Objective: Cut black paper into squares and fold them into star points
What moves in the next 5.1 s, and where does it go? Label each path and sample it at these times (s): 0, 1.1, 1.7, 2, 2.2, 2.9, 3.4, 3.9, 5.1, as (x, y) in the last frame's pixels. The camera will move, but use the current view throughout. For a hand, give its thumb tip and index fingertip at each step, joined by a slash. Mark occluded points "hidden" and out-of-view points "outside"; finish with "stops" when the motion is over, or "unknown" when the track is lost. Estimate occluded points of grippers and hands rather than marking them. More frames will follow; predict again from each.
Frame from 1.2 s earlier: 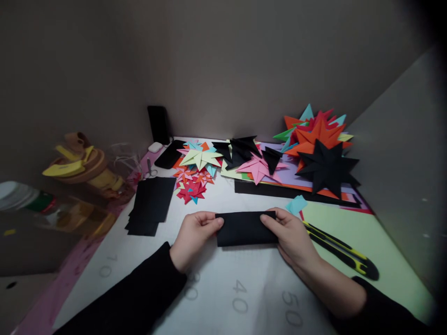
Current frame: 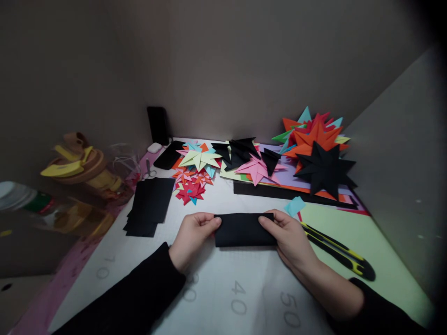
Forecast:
black paper square: (245, 230) (235, 236) (236, 235) (236, 234) (236, 235) (236, 234) (234, 233) (235, 234) (244, 231)
left hand: (223, 219)/(217, 231) (216, 224)/(209, 231) (214, 223)/(210, 228) (214, 223)/(209, 229) (213, 222)/(208, 230) (217, 226)/(229, 228) (222, 230)/(228, 229) (219, 232)/(229, 229) (225, 225)/(219, 230)
right hand: (259, 218)/(259, 219) (254, 225)/(256, 233) (252, 224)/(253, 231) (253, 224)/(254, 231) (253, 224)/(253, 230) (255, 226)/(254, 224) (242, 255)/(228, 251) (227, 266)/(210, 250) (266, 220)/(273, 233)

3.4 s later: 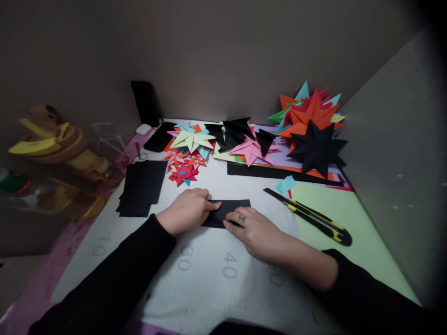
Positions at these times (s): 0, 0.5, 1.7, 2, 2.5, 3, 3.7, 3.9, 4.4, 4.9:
black paper square: (226, 211) (227, 212) (235, 208) (238, 204) stops
left hand: (214, 208)/(220, 208) (211, 210)/(221, 208) (217, 203)/(211, 208) (217, 202)/(206, 209) (217, 203)/(208, 210) (217, 204)/(210, 210) (216, 204)/(211, 209) (216, 204)/(210, 209) (218, 202)/(208, 211) (216, 200)/(209, 206)
right hand: (233, 230)/(221, 227) (219, 240)/(203, 227) (256, 197)/(263, 209) (262, 193)/(268, 207) stops

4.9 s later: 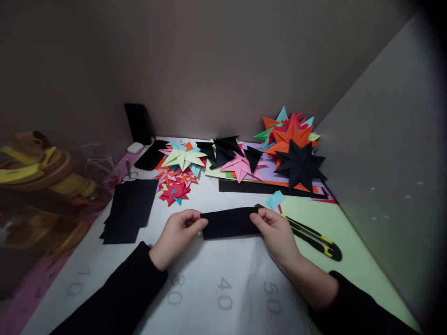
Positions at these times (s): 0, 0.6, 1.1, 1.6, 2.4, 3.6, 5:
black paper square: (230, 222) (231, 224) (233, 225) (219, 233) (218, 236) (218, 234) (212, 236)
left hand: (208, 221)/(202, 227) (205, 219)/(206, 213) (205, 218)/(206, 217) (196, 219)/(195, 216) (207, 226)/(213, 231) (205, 236)/(214, 229) (206, 257)/(212, 232)
right hand: (252, 214)/(260, 225) (252, 214)/(260, 225) (252, 214)/(258, 225) (243, 224)/(250, 232) (244, 233)/(235, 241) (240, 255)/(228, 245) unknown

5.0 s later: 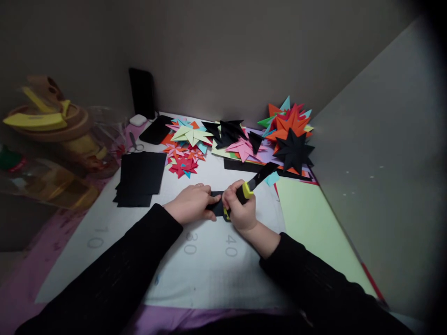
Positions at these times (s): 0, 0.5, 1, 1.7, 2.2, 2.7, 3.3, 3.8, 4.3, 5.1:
black paper square: (219, 204) (224, 203) (226, 203) (225, 204) (226, 205) (237, 206) (227, 202) (230, 177) (236, 186) (226, 190)
yellow and black utility knife: hidden hidden hidden (258, 192) (241, 192) (223, 192) (301, 178) (308, 198) stops
left hand: (215, 219)/(218, 201) (215, 219)/(220, 198) (214, 219)/(220, 197) (213, 204)/(221, 200) (210, 203)/(207, 204) (208, 202)/(209, 198) (215, 206)/(216, 191) (218, 178)/(211, 186) (230, 188)/(228, 190) (237, 201)/(229, 176)

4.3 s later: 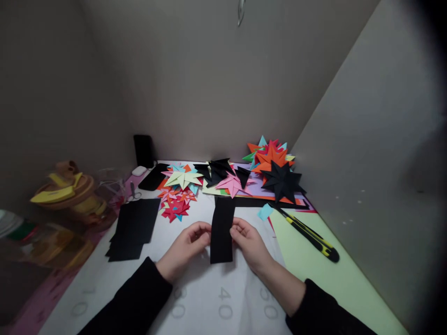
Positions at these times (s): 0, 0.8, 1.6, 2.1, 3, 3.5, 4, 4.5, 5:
black paper square: (222, 230) (210, 235) (221, 240) (222, 243) (216, 236) (216, 236) (212, 233) stops
left hand: (212, 234)/(214, 235) (218, 249)/(215, 219) (205, 234)/(197, 206) (222, 259)/(221, 232) (202, 245)/(210, 234) (210, 274)/(217, 262) (210, 274)/(217, 264) (212, 268)/(220, 255) (217, 275)/(224, 250)
right hand: (229, 229)/(226, 224) (220, 261)/(216, 239) (229, 230)/(232, 233) (222, 244)/(221, 237) (232, 251)/(216, 248) (242, 245)/(232, 252) (228, 232)/(231, 238) (226, 231)/(226, 235) (225, 232)/(225, 235)

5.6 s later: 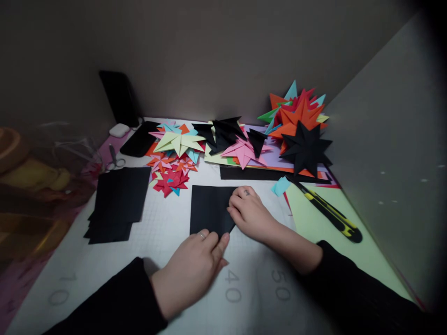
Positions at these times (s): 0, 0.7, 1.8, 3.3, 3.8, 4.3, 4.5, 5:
left hand: (223, 260)/(228, 237) (216, 260)/(228, 245) (215, 259)/(227, 244) (217, 259)/(225, 246) (189, 225)/(208, 219) (205, 240)/(209, 236) (209, 227)/(206, 233) (211, 218)/(208, 222)
right hand: (230, 207)/(231, 212) (229, 207)/(230, 211) (257, 223)/(245, 220) (260, 221)/(245, 214) (248, 234)/(229, 227) (245, 246)/(226, 245) (247, 243)/(227, 244) (250, 242)/(227, 241)

